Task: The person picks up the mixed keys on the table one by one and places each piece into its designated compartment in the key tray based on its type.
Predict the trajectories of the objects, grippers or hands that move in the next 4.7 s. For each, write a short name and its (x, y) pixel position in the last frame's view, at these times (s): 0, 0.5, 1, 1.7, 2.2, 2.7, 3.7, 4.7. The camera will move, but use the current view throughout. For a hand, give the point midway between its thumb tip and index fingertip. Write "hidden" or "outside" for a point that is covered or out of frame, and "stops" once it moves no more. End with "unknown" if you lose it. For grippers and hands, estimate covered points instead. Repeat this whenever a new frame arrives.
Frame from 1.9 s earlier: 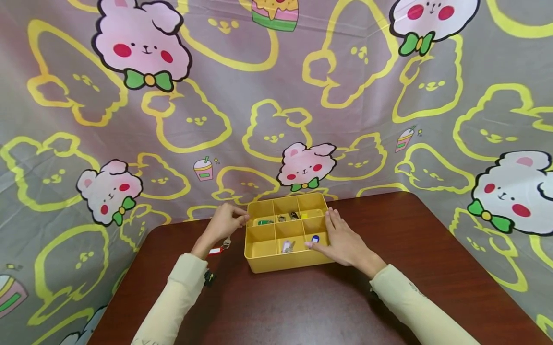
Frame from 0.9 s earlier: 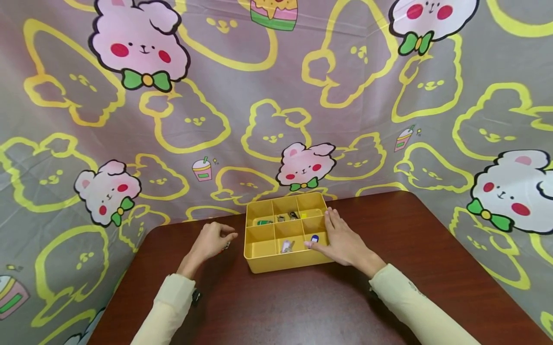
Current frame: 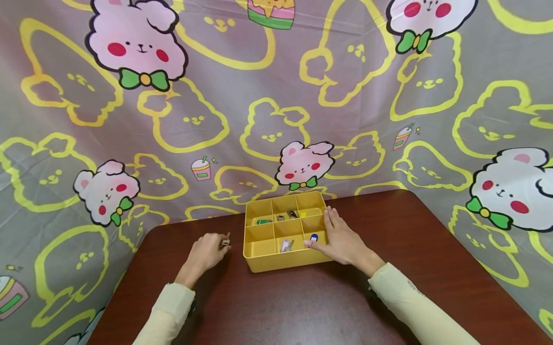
left hand: (227, 246) (228, 249) (223, 252) (224, 251) (222, 251) (221, 251) (222, 245) (225, 232)

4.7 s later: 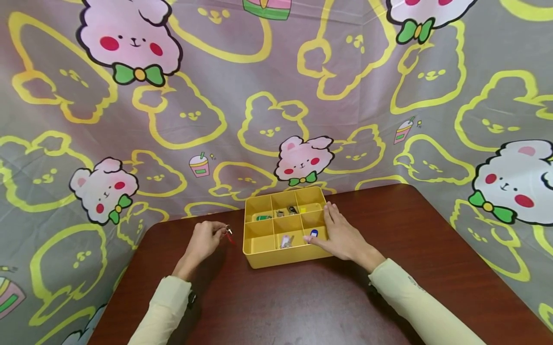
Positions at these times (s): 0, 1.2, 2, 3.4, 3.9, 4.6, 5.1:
key with red tag: (229, 234) (230, 228) (236, 224) (250, 220) (257, 221) (264, 224) (265, 227)
left hand: (224, 228) (225, 221) (230, 215) (249, 210) (257, 212) (261, 214) (262, 219)

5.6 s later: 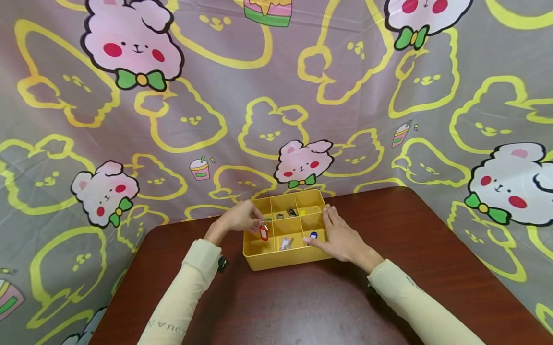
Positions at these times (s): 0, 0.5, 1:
key with red tag: (264, 231) (264, 250) (264, 250)

